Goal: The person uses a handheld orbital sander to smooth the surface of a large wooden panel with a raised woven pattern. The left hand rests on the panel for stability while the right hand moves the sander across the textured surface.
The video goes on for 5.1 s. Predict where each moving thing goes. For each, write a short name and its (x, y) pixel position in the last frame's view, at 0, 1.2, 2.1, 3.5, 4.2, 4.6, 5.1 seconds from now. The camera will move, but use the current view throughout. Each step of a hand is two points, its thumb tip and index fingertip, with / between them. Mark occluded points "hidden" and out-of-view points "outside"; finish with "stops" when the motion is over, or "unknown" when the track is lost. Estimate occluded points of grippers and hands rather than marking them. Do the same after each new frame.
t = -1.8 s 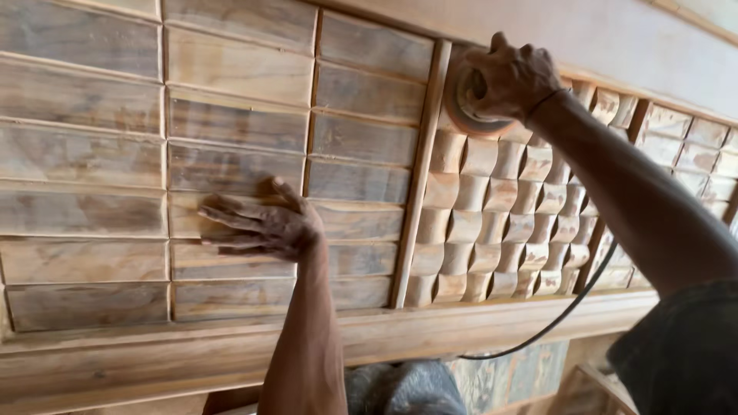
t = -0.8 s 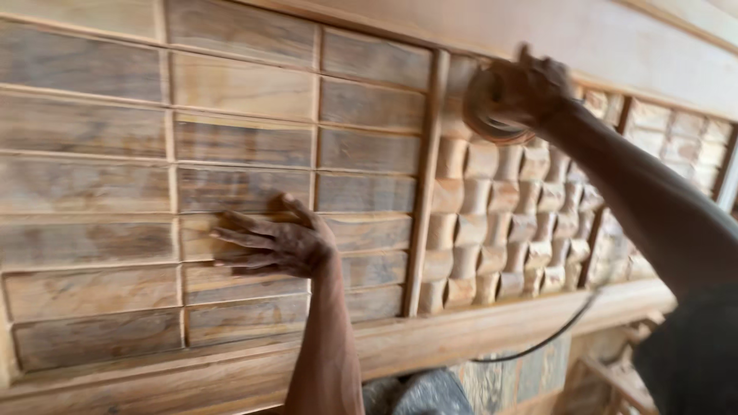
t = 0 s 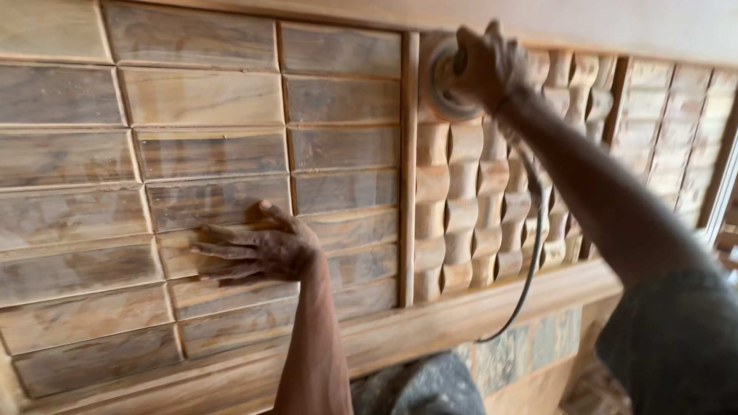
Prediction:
handheld orbital sander: (457, 77) (442, 123) (452, 78) (475, 28) (471, 27) (459, 25) (470, 111)
left hand: (261, 196)/(200, 228) (247, 203)/(188, 233) (254, 199)/(194, 231) (259, 190)/(198, 222) (255, 194)/(194, 226) (249, 194)/(188, 228) (244, 193)/(183, 223)
right hand: (455, 72)/(457, 51) (437, 118)/(458, 105) (447, 65)/(461, 47) (476, 16)/outside (473, 18)/outside (457, 24)/outside (462, 107)/(477, 88)

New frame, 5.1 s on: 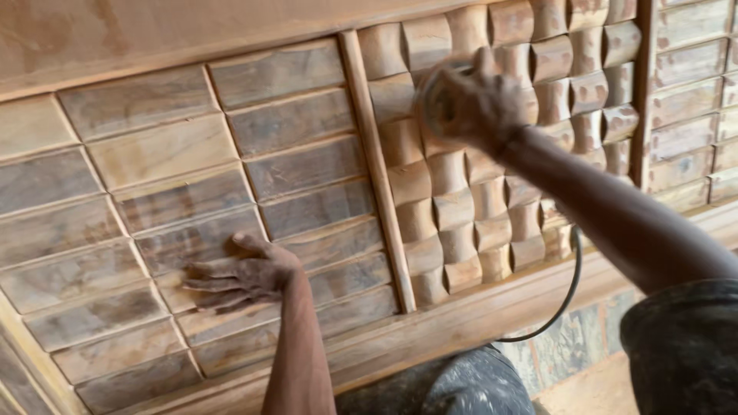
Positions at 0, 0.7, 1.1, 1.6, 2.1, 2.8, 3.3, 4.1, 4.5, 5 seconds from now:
handheld orbital sander: (447, 101) (408, 102) (423, 126) (439, 156) (471, 104) (465, 176) (436, 185) (473, 216) (457, 223) (451, 174)
right hand: (438, 99)/(450, 74) (405, 96)/(421, 82) (429, 112)/(446, 110) (433, 145)/(448, 134) (464, 113)/(479, 91) (452, 185)/(463, 158) (435, 193)/(454, 174) (459, 213)/(475, 193) (457, 213)/(470, 201) (452, 188)/(460, 172)

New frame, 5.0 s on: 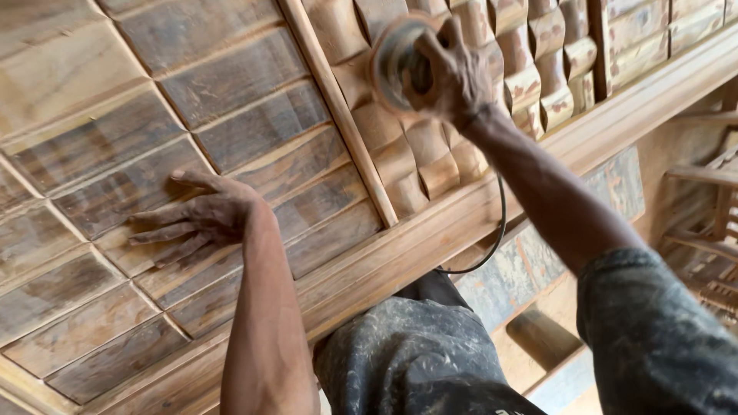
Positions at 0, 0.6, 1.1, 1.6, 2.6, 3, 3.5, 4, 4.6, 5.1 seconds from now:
handheld orbital sander: (411, 67) (420, 110) (439, 122) (412, 165) (437, 219) (437, 194) (431, 197) (454, 212) (446, 190) (458, 140)
left hand: (169, 173)/(125, 221) (159, 178)/(117, 222) (163, 171)/(117, 217) (161, 190)/(116, 233) (170, 172)/(123, 224) (163, 168)/(112, 218) (173, 170)/(127, 222) stops
right hand: (414, 84)/(419, 61) (418, 123)/(426, 94) (426, 130)/(435, 123) (413, 176)/(429, 155) (435, 198)/(450, 181) (434, 200)/(449, 178) (434, 198)/(450, 183) (452, 212)/(469, 194) (443, 190)/(459, 176) (454, 150)/(470, 132)

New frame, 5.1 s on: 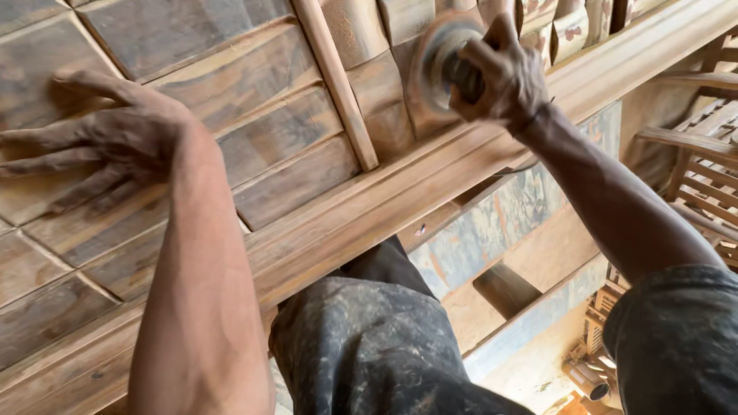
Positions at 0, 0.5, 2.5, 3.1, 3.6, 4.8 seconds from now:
handheld orbital sander: (454, 69) (442, 84) (471, 7) (593, 78) (508, 75) (493, 51)
left hand: (77, 75)/(15, 147) (61, 84)/(2, 145) (51, 92)/outside (45, 110)/outside (45, 106)/outside (65, 84)/(6, 153)
right hand: (449, 82)/(468, 61) (444, 113)/(459, 93) (495, 21)/outside (621, 70)/(591, 74) (490, 101)/(511, 68) (472, 75)/(483, 54)

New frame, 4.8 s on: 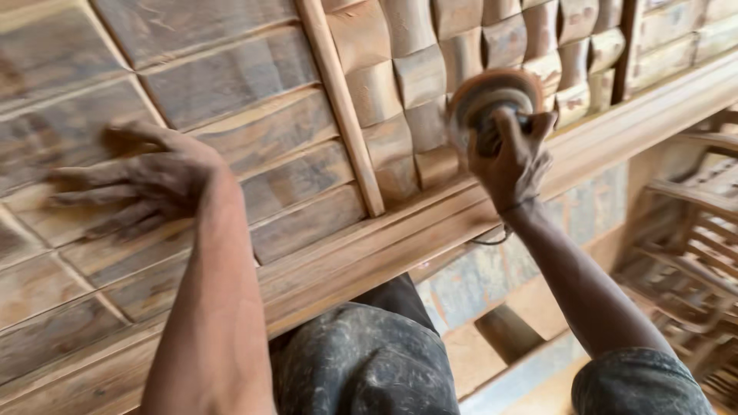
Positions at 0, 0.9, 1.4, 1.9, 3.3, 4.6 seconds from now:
handheld orbital sander: (494, 118) (481, 169) (476, 155) (467, 157) (474, 158) (467, 134)
right hand: (474, 136)/(484, 120) (481, 172)/(499, 158) (484, 136)/(493, 133) (486, 139)/(488, 140) (474, 157)/(498, 136) (468, 129)/(487, 114)

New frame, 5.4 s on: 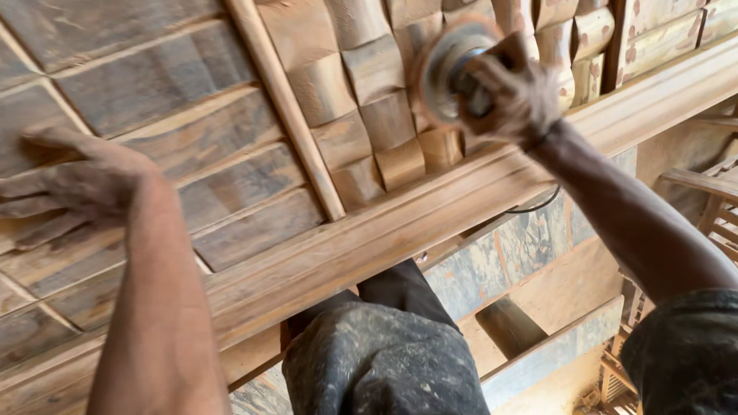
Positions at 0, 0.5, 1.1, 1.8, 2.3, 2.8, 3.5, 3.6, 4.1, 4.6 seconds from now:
handheld orbital sander: (461, 75) (435, 79) (470, 63) (471, 106) (401, 52) (407, 71) (464, 40) outside (450, 70) (454, 46)
left hand: (36, 132)/outside (24, 137)/outside (38, 129)/outside (42, 140)/outside (40, 156)/outside (49, 159)/outside (65, 125)/(22, 181) (62, 129)/(9, 184) (59, 118)/(17, 177) (44, 127)/outside
right hand: (463, 88)/(475, 68) (439, 104)/(444, 93) (477, 87)/(480, 73) (456, 113)/(476, 83) (406, 57)/(428, 29) (408, 69)/(433, 40) (442, 55)/(468, 21) (424, 11)/outside (439, 71)/(465, 45) (418, 52)/(436, 34)

